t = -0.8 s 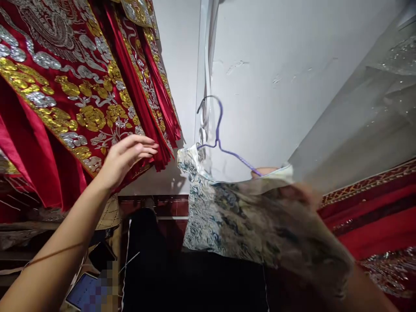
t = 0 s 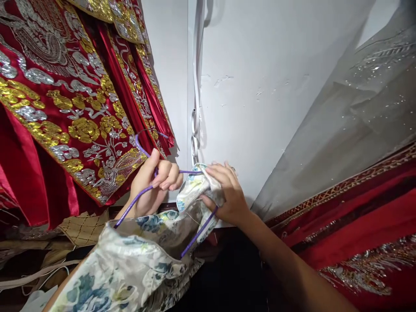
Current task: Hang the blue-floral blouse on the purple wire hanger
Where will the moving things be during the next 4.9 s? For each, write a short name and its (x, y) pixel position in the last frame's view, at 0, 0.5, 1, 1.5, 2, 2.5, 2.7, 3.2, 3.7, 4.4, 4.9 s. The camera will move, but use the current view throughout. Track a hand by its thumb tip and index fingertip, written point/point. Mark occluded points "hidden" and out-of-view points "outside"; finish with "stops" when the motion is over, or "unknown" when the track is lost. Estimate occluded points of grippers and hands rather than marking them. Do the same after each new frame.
blue-floral blouse: (146, 258) (183, 195) (186, 199) (184, 200) (181, 198) (196, 193) (196, 191) (190, 193) (189, 192) (191, 205) (198, 236)
purple wire hanger: (162, 189) (195, 135) (193, 152) stops
right hand: (201, 197)/(204, 168) (221, 146)/(220, 129) (208, 197)/(204, 175) (196, 217)/(196, 232) (195, 225)/(195, 238) (202, 221)/(200, 236) (204, 200)/(202, 211) (203, 163)/(199, 173) (198, 177)/(197, 187) (198, 229)/(201, 244) unknown

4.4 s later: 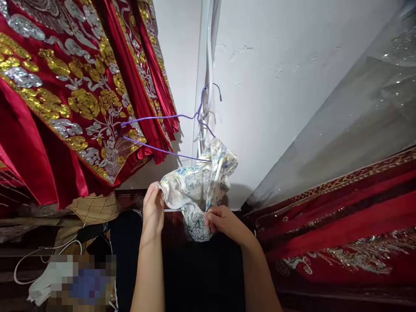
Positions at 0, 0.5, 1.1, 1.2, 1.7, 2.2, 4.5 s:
blue-floral blouse: (198, 189) (208, 217) (195, 195) (197, 196) (205, 192) (213, 187) (184, 184)
purple wire hanger: (187, 132) (187, 132) (187, 132) (187, 132) (215, 138) (210, 135) (218, 132)
left hand: (160, 186)/(161, 188) (210, 197)/(213, 184) (169, 198)/(162, 205) (165, 199)/(159, 205) (169, 158)/(179, 152) (162, 150)/(174, 138) (152, 154)/(170, 160)

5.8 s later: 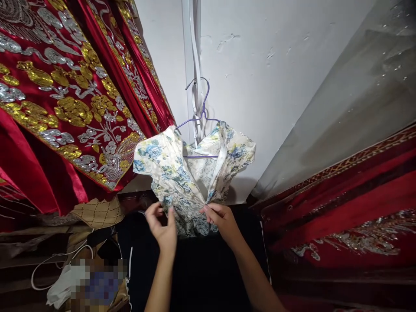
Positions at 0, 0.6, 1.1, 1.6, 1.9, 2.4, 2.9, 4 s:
blue-floral blouse: (192, 180) (206, 174) (203, 176) (208, 178) (195, 172) (210, 181) (209, 220) (201, 203)
left hand: (170, 207)/(158, 201) (211, 215)/(212, 220) (218, 216)/(218, 223) (218, 139)/(220, 137) (121, 141)/(121, 143) (169, 185)/(169, 186) (211, 206)/(213, 201) (166, 192)/(165, 198)
right hand: (203, 207)/(199, 216) (220, 188)/(216, 194) (219, 135)/(213, 133) (218, 138)/(213, 152) (210, 180)/(209, 194) (229, 205)/(231, 220) (216, 192)/(190, 195) (232, 166)/(219, 158)

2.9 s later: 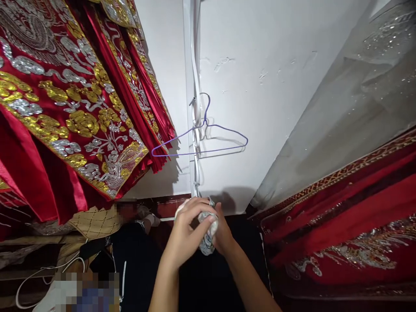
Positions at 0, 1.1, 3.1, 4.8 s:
blue-floral blouse: (208, 230) (201, 212) hidden (188, 187)
left hand: (210, 216)/(212, 211) (165, 200)/(165, 208) unknown
right hand: (215, 201)/(190, 204) (230, 175)/(218, 168) unknown

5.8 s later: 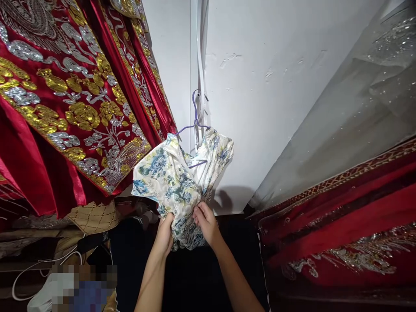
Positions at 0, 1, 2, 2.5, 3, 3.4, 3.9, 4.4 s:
blue-floral blouse: (185, 186) (198, 179) (192, 179) (196, 179) (198, 176) (195, 180) (187, 179) (208, 193)
left hand: (175, 214)/(176, 214) (198, 219)/(198, 224) (190, 141)/(191, 142) (185, 149)/(185, 150) (189, 150)/(189, 152) (195, 150)/(196, 153) (129, 150)/(134, 151) (178, 191)/(182, 191)
right hand: (195, 208)/(195, 216) (201, 180)/(199, 191) (201, 169)/(200, 179) unknown

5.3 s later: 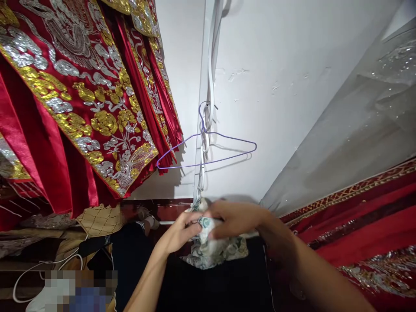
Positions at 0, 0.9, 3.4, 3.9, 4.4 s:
blue-floral blouse: (211, 241) (203, 197) (183, 245) (155, 237) (195, 185)
purple wire hanger: (205, 145) (218, 145) (155, 177) (177, 179) (218, 132)
left hand: (205, 222)/(206, 224) (168, 179)/(169, 179) (176, 149)/(180, 145) (201, 168)/(187, 140) (173, 197)/(173, 191)
right hand: (211, 232)/(212, 236) (233, 170)/(229, 173) (187, 184)/(181, 153) (207, 198)/(211, 170) (239, 161)/(246, 138)

